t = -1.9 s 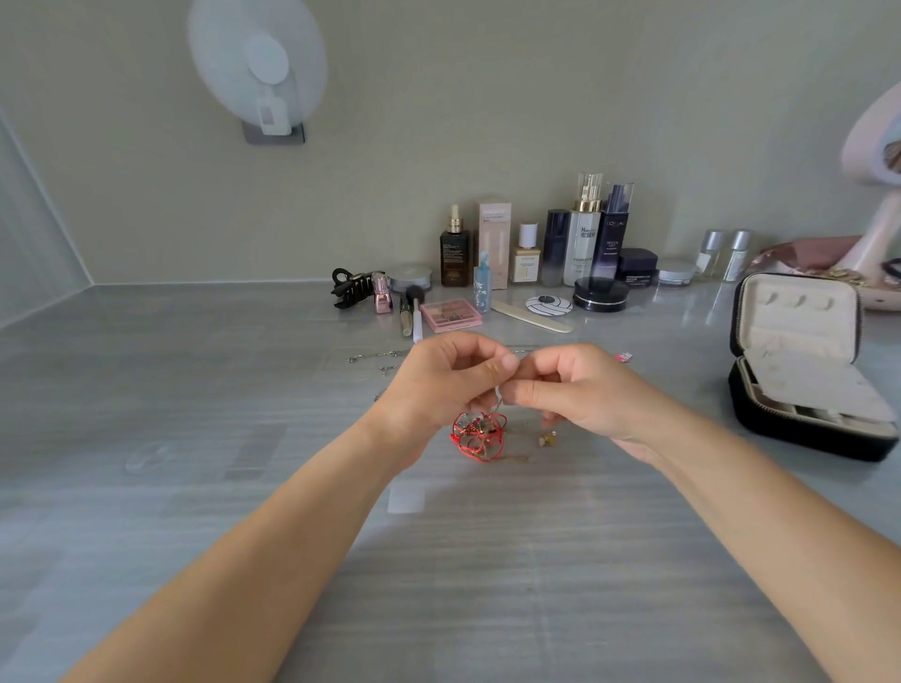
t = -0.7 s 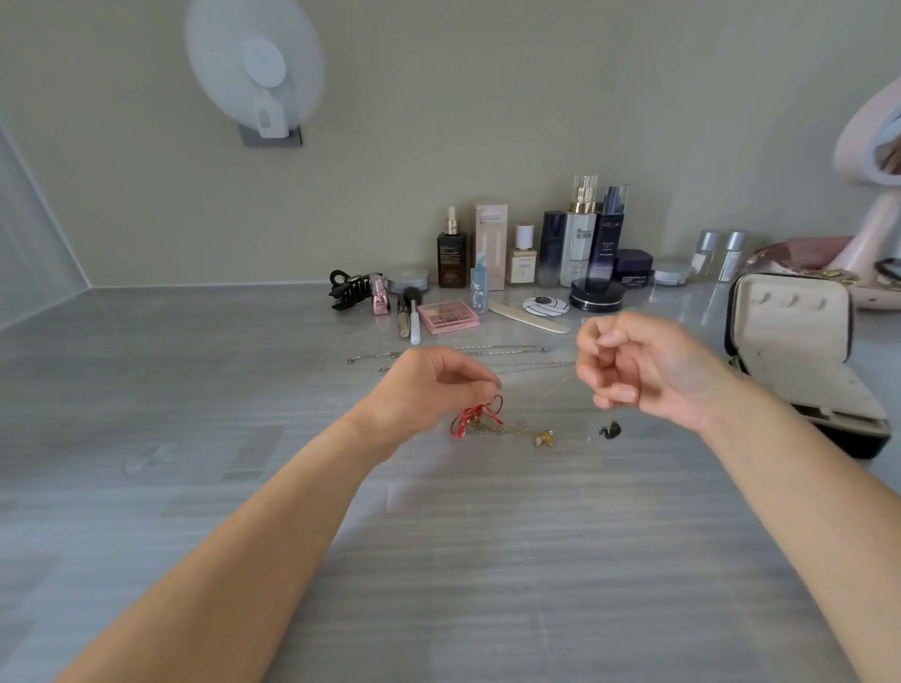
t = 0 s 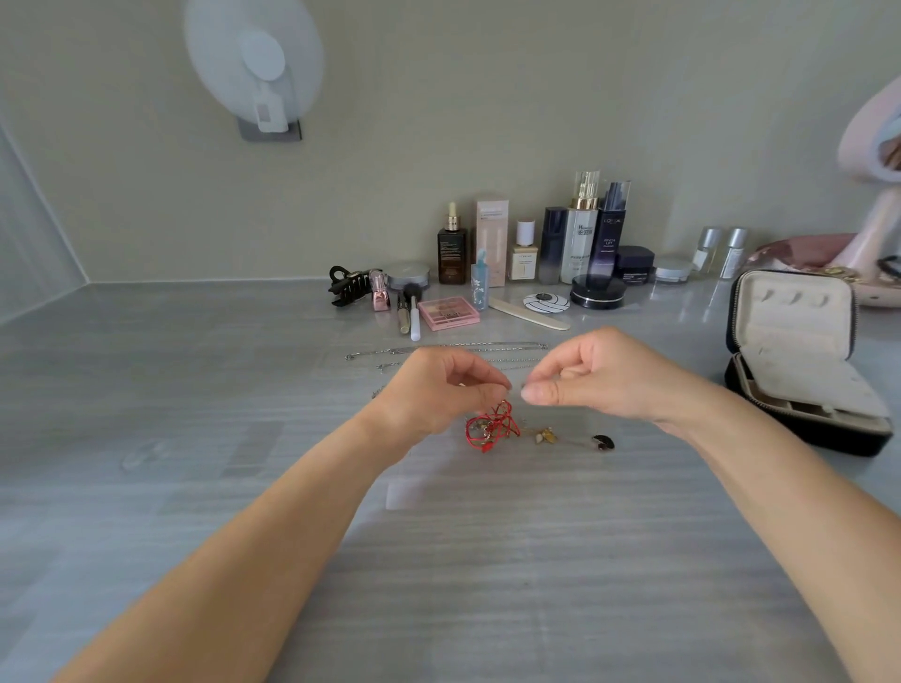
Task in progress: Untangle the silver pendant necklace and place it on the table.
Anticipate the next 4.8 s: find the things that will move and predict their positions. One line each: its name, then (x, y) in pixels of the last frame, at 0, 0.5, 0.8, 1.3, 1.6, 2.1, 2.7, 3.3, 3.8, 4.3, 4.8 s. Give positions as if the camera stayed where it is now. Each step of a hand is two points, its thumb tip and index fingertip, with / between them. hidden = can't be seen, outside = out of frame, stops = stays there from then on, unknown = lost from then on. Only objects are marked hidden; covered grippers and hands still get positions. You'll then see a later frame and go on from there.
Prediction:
thin chain necklace with black swan pendant: (600, 441) (604, 435) (617, 433) (586, 433) (580, 433) (580, 435) (575, 430) (575, 433) (520, 351) (529, 380) (541, 335)
red string pendant necklace: (491, 427) (517, 424) (498, 381) (483, 367) (479, 363) (487, 359) (480, 373) (486, 397) (456, 423) (453, 421) (450, 407)
left hand: (507, 392)/(512, 386) (510, 412)/(510, 408) (488, 366)/(491, 374) (473, 330)/(476, 341) (466, 316)/(475, 334) (461, 308)/(477, 330) (473, 305)/(491, 335) (499, 369)/(501, 356) (454, 366)/(458, 375) (447, 358)/(463, 383) (443, 358)/(422, 384)
right hand: (516, 390)/(520, 392) (553, 330)/(553, 355) (563, 316)/(556, 335) (529, 354)/(534, 373) (529, 368)/(535, 383) (538, 357)/(541, 378) (546, 322)/(543, 349) (575, 303)/(572, 319) (587, 292)/(584, 309) (581, 318)/(586, 337) (619, 291)/(614, 300)

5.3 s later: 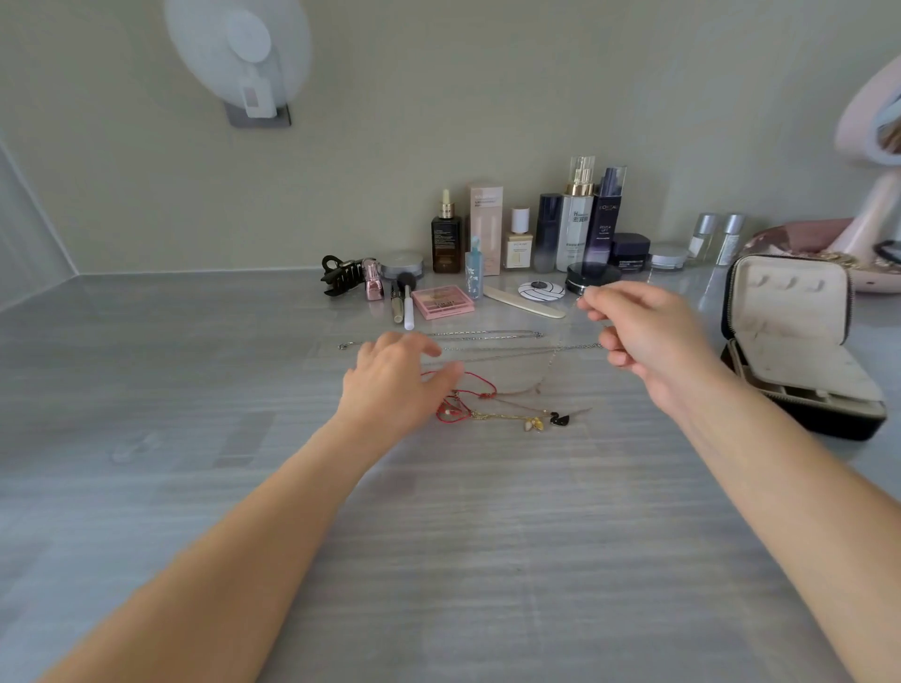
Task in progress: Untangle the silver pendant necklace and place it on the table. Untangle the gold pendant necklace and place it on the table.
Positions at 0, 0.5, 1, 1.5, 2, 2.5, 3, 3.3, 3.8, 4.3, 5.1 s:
thin chain necklace with black swan pendant: (542, 380) (546, 392) (547, 386) (556, 351) (481, 389) (531, 383) (555, 353) (562, 353) (560, 385) (570, 397) (565, 344)
red string pendant necklace: (455, 403) (481, 390) (465, 381) (424, 363) (424, 367) (448, 360) (422, 363) (410, 368) (333, 392) stops
left hand: (460, 362)/(438, 350) (465, 383)/(473, 371) (445, 331)/(455, 348) (398, 314)/(408, 328) (402, 304)/(417, 321) (427, 331)/(434, 347) (385, 349)/(388, 353) (367, 362)/(372, 362) (427, 354)/(427, 337) (484, 380)/(492, 373) (538, 295)/(565, 317)
right hand: (584, 296)/(577, 307) (549, 381)/(547, 371) (562, 354)/(561, 366) (584, 337)/(585, 351) (470, 400)/(486, 393) (525, 329)/(513, 345) (565, 310)/(555, 324) (566, 298)/(556, 311) (542, 319)/(535, 334) (567, 377)/(573, 383) (559, 316)/(557, 312)

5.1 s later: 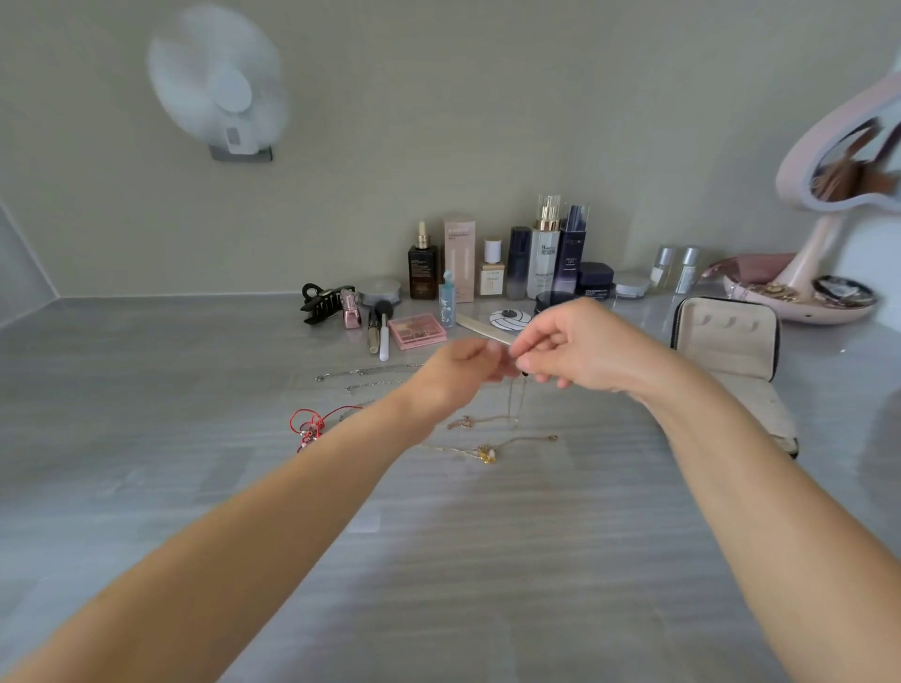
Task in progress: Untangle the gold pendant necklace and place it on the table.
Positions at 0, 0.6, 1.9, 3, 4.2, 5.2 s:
thin chain necklace with black swan pendant: (514, 394) (504, 271) (539, 405) (510, 403) stops
gold pendant necklace: (458, 451) (458, 451) (458, 451) (440, 447) (465, 439) (442, 300)
left hand: (496, 342)/(521, 361) (504, 280)/(489, 304) (445, 384)/(425, 394) (381, 436)/(379, 430) (396, 388)/(406, 392) (439, 293)/(436, 333)
right hand: (513, 363)/(509, 362) (553, 247)/(552, 248) (631, 382)/(613, 391) (453, 437)/(469, 433) (484, 407)/(477, 413) (468, 279)/(458, 285)

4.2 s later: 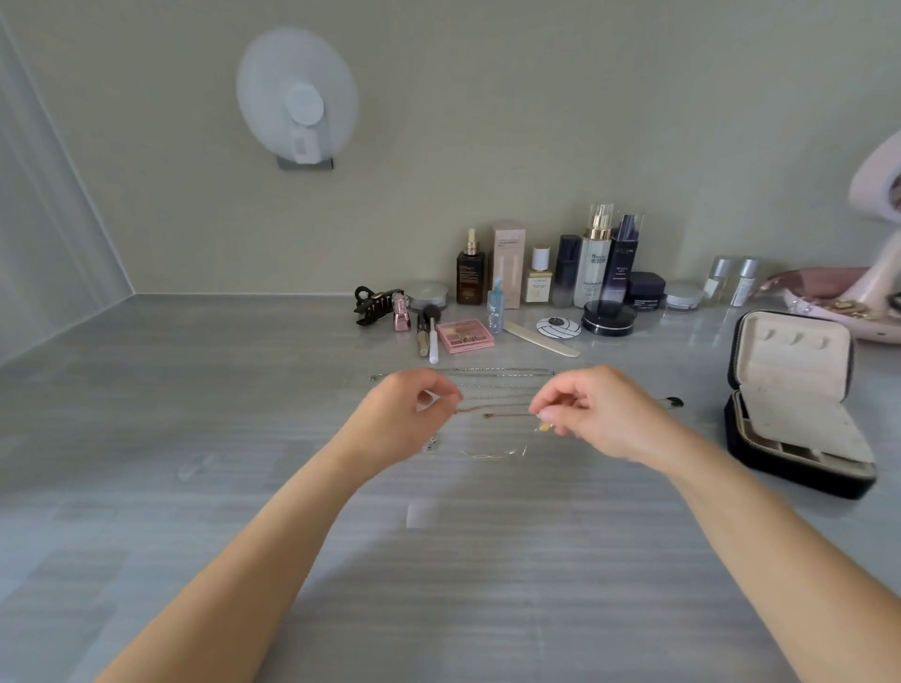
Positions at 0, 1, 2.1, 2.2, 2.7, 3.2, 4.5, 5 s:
gold pendant necklace: (524, 444) (514, 308) (472, 311) (471, 304) (461, 290) (464, 300) (545, 307) (547, 326)
left hand: (454, 391)/(462, 395) (504, 301)/(501, 339) (420, 310)/(421, 335) (417, 311)/(420, 333) (401, 283)/(405, 304) (408, 292)/(411, 315) (507, 341)/(517, 365) (457, 341)/(460, 368)
right hand: (540, 414)/(534, 419) (534, 288)/(527, 294) (528, 283)/(523, 278) (526, 287)/(522, 282) (526, 288)/(516, 287) (529, 289)/(521, 292) (597, 246)/(587, 245) (644, 286)/(630, 284)

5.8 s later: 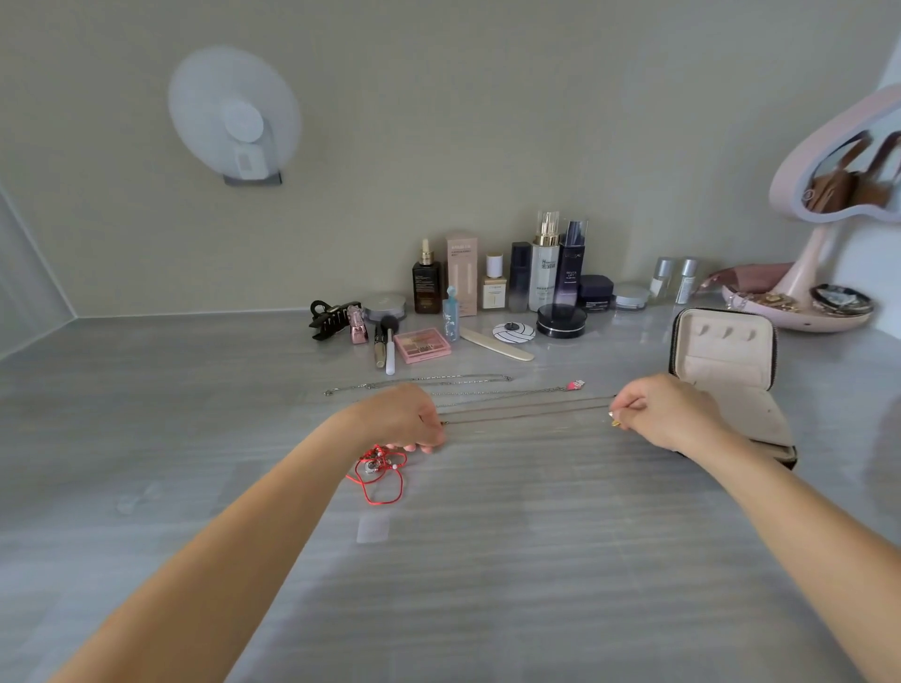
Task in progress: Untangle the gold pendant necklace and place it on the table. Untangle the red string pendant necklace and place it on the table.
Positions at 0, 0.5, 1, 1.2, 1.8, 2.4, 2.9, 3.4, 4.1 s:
red string pendant necklace: (377, 469) (377, 469) (377, 469) (377, 472) (373, 434) (379, 444) (370, 442) (382, 467) (376, 475)
left hand: (440, 436)/(432, 449) (416, 431)/(417, 429) (372, 438)/(379, 434) (371, 453)/(374, 451) (359, 401)/(361, 408) (371, 403)/(373, 411) (366, 397)/(378, 425) (394, 426)/(393, 431) (401, 421)/(402, 426)
right hand: (618, 410)/(611, 419) (627, 404)/(612, 417) (493, 434)/(490, 435) (426, 450)/(423, 449) (401, 424)/(401, 447) (375, 447)/(375, 444) (411, 423)/(393, 415) (408, 424)/(407, 422) (404, 411)/(399, 411)

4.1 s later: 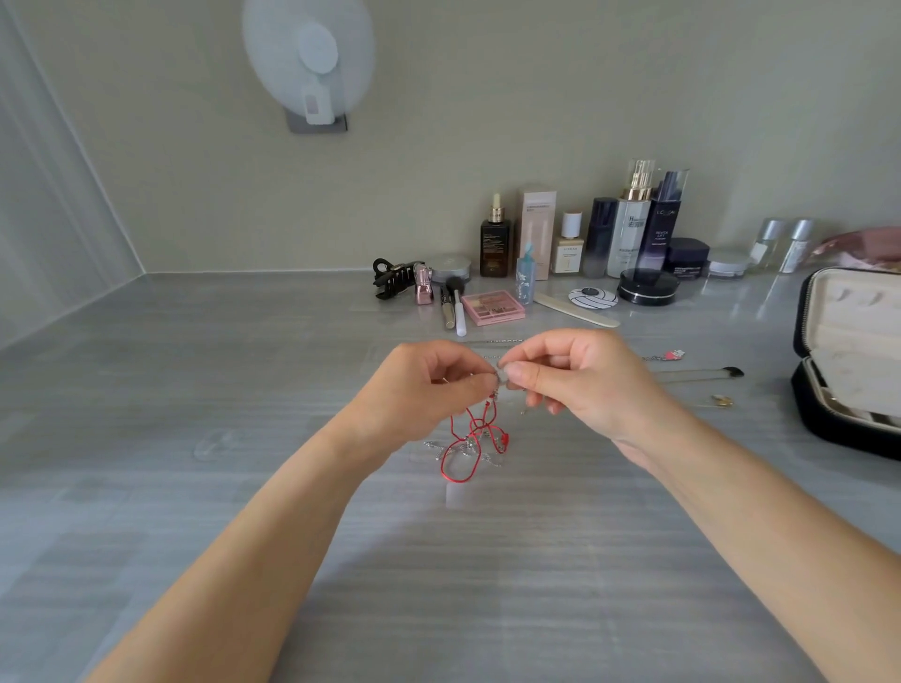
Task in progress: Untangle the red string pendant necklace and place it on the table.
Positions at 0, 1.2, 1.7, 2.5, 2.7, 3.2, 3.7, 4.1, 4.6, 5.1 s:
left hand: (498, 378)/(503, 381) (486, 360)/(490, 361) (497, 373)/(500, 374) (488, 369)/(495, 375) (490, 376)/(492, 380) (488, 376)/(494, 379) (483, 356)/(484, 363) (483, 350)/(487, 359) (494, 374)/(501, 379) (485, 363)/(492, 370)
right hand: (501, 367)/(498, 364) (506, 359)/(506, 366) (489, 374)/(491, 372) (491, 373)/(491, 380) (495, 376)/(497, 376) (502, 377)/(506, 381) (502, 376)/(498, 377) (511, 357)/(514, 372) (502, 372)/(506, 375) (492, 396)/(497, 402)

